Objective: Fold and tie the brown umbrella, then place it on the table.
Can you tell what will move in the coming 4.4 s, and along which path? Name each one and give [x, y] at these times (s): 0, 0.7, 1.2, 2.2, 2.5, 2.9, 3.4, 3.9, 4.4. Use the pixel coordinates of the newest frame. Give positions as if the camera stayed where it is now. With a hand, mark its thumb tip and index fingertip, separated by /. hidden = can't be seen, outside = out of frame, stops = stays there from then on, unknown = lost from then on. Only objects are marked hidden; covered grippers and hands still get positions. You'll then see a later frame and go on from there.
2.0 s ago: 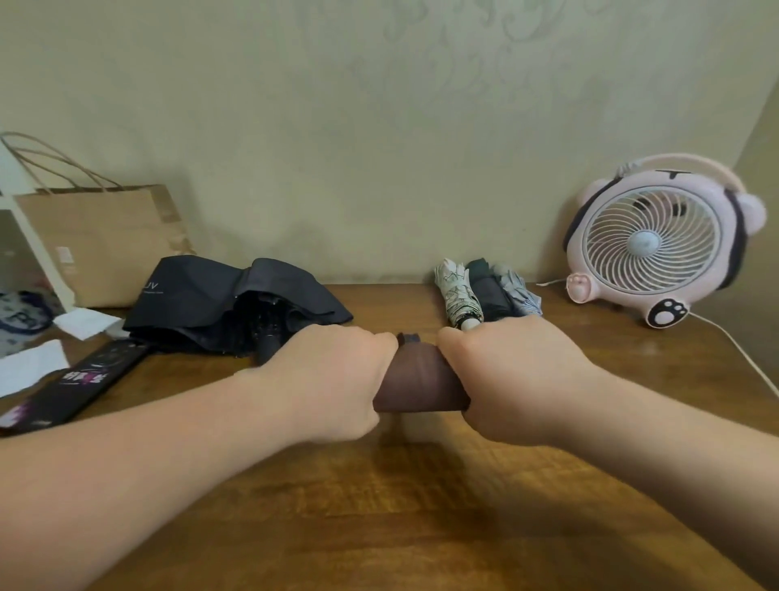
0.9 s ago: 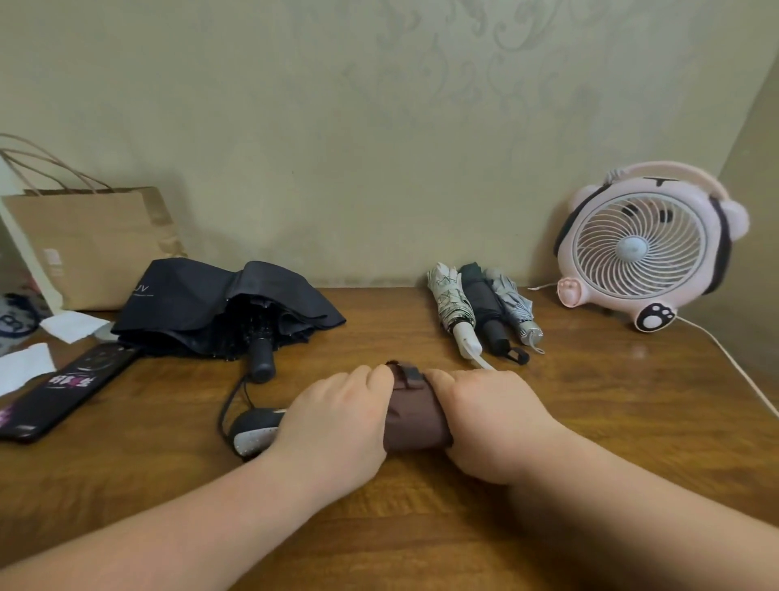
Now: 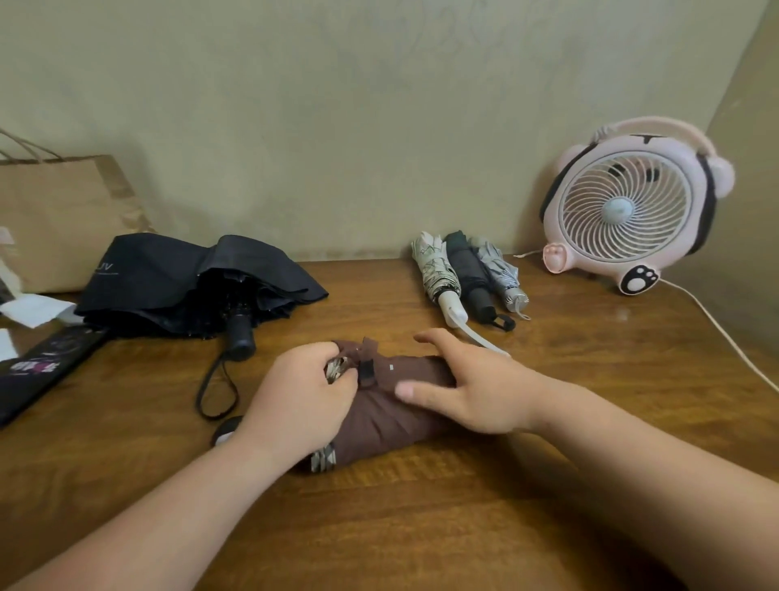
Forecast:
brown folding umbrella: [375, 408] [375, 431] [375, 430] [381, 411] [396, 410] [385, 415] [370, 349] [331, 329] [309, 320]
left hand: [354, 362]/[345, 386] [387, 471]/[366, 425] [378, 444]/[373, 409] [369, 453]/[356, 443] [373, 406]/[386, 391] [377, 453]/[380, 401] [367, 391]/[354, 369] [337, 372]/[357, 343] [310, 354]/[339, 342]
right hand: [397, 390]/[410, 333] [412, 392]/[415, 371] [386, 486]/[408, 418] [401, 411]/[395, 390] [413, 427]/[422, 407] [401, 433]/[397, 391] [403, 387]/[421, 382] [371, 347]/[396, 383] [366, 328]/[365, 354]

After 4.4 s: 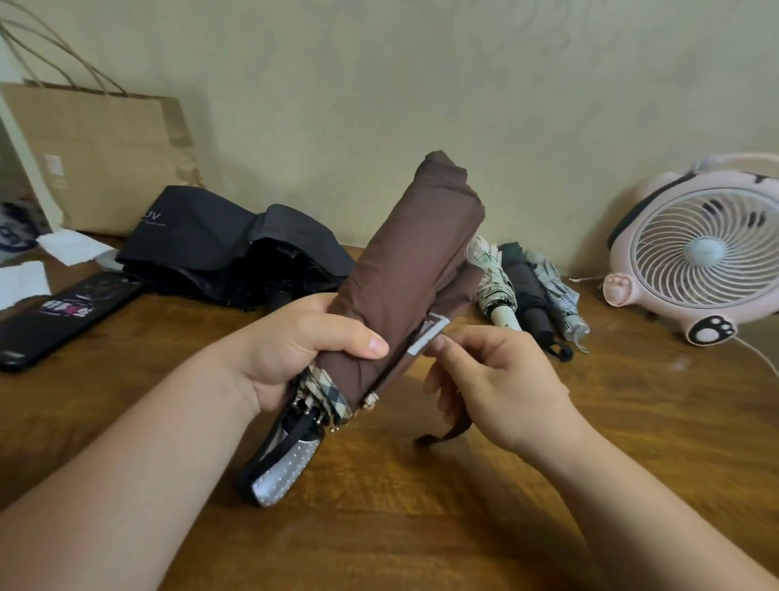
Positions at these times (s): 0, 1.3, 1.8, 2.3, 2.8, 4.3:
brown folding umbrella: [377, 317] [441, 406] [438, 423] [449, 417] [447, 433] [456, 396]
left hand: [383, 359]/[407, 348] [436, 401]/[453, 363] [451, 438]/[439, 406] [473, 431]/[456, 389] [471, 424]/[469, 404] [505, 427]/[459, 412]
right hand: [437, 337]/[429, 366] [460, 366]/[451, 364] [468, 383]/[455, 363] [483, 397]/[483, 402] [468, 397]/[472, 408] [544, 308]/[501, 346]

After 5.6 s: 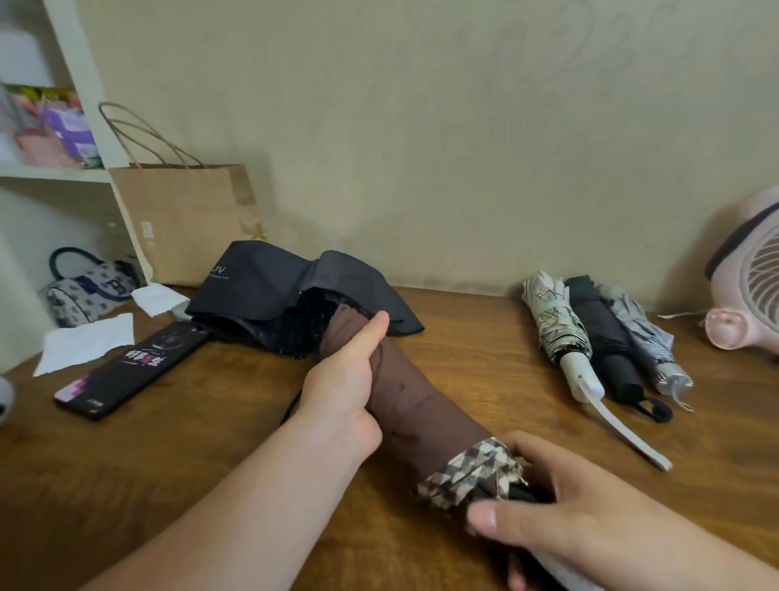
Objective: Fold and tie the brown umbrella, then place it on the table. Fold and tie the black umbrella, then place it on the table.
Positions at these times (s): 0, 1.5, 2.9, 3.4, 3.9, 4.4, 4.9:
brown folding umbrella: [436, 433] [506, 303] [515, 320] stops
black folding umbrella with UV logo: [298, 299] [298, 299] [319, 313] [349, 382] [411, 364] [426, 383] [426, 385]
left hand: [403, 293]/[378, 327] [460, 373]/[465, 358] [405, 363]/[363, 338] [155, 214]/[194, 230] [225, 261]/[249, 270] [340, 301]/[375, 273] [357, 299]/[327, 246]
right hand: [479, 546]/[465, 476] [515, 370]/[540, 375] [480, 410]/[493, 409] [442, 430]/[454, 390] [533, 370]/[552, 413] [546, 409]/[542, 427] [504, 451]/[522, 440]

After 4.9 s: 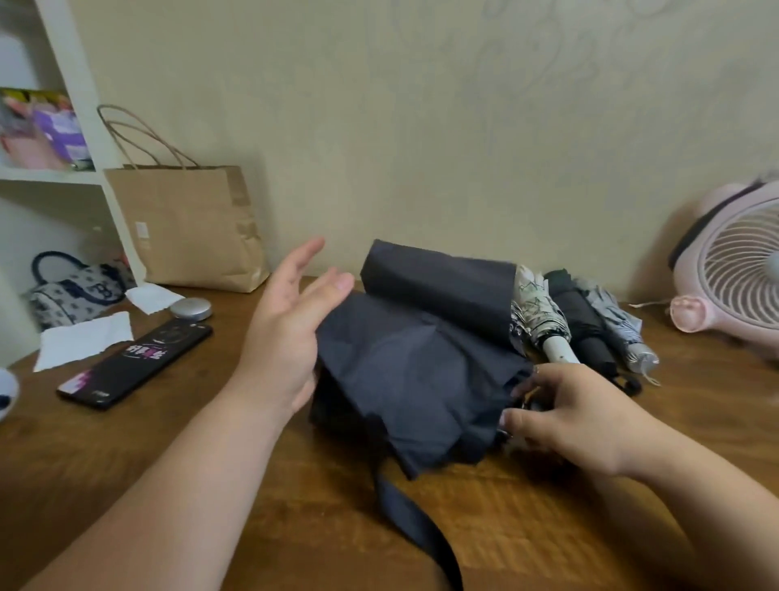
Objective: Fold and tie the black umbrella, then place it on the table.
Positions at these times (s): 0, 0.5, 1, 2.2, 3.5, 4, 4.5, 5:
black folding umbrella with UV logo: [424, 359] [434, 399] [441, 416] [450, 400] [500, 309] [478, 343] [439, 394] [444, 420]
left hand: [361, 281]/[330, 236] [343, 351]/[384, 278] [448, 427]/[457, 398] [414, 311]/[398, 272] [424, 290]/[410, 292] [414, 268]/[413, 235] [438, 348]/[441, 329] [414, 441]/[439, 372]
right hand: [494, 418]/[510, 409] [539, 431]/[536, 439] [517, 447]/[521, 444] [543, 393]/[545, 376] [570, 335]/[583, 307] [555, 354]/[553, 361] [553, 391]/[540, 405] [537, 506]/[509, 402]

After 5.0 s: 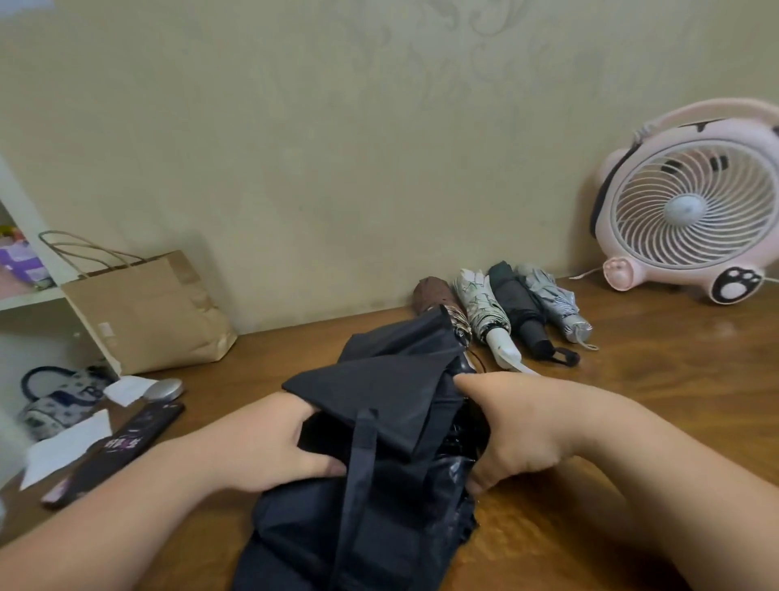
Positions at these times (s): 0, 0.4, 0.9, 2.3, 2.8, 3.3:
black folding umbrella with UV logo: [371, 439] [370, 438] [381, 450] [380, 364] [383, 379] [368, 297]
left hand: [356, 464]/[372, 394] [384, 451]/[389, 319] [392, 493]/[410, 383] [349, 397]/[375, 370] [355, 401]/[383, 386] [346, 381]/[272, 312]
right hand: [467, 495]/[439, 405] [463, 449]/[444, 394] [444, 498]/[429, 416] [425, 420]/[439, 360] [425, 449]/[433, 424] [428, 346]/[432, 336]

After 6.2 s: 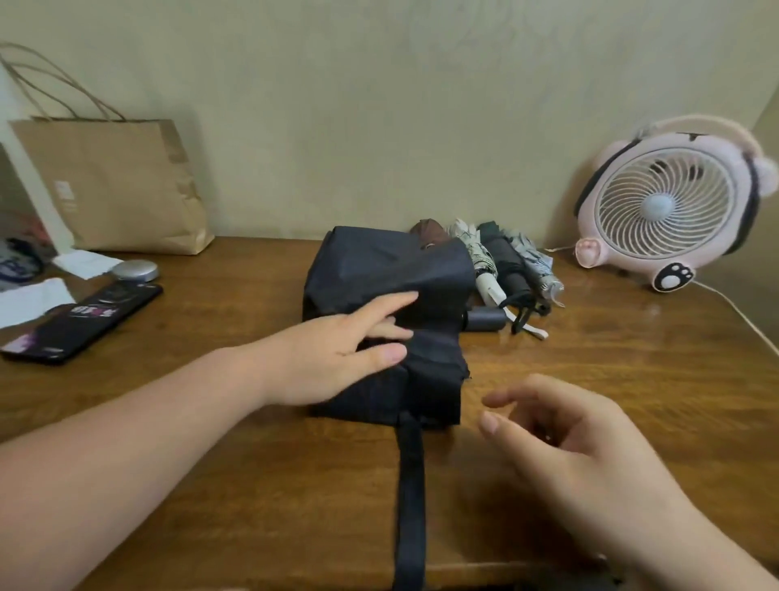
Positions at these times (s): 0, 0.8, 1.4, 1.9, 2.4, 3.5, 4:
black folding umbrella with UV logo: [389, 317] [392, 342] [399, 328] [401, 320] [406, 335] [416, 345] [420, 319]
left hand: [408, 346]/[428, 296] [380, 341]/[371, 283] [374, 324]/[339, 343] [374, 372]/[351, 308] [396, 390]/[358, 346] [390, 464]/[392, 415] [386, 344]/[398, 346]
right hand: [476, 429]/[474, 418] [363, 280]/[368, 274] [451, 381]/[481, 330] [476, 345]/[474, 291] [457, 388]/[454, 378] [481, 438]/[500, 371] [496, 351]/[509, 301]

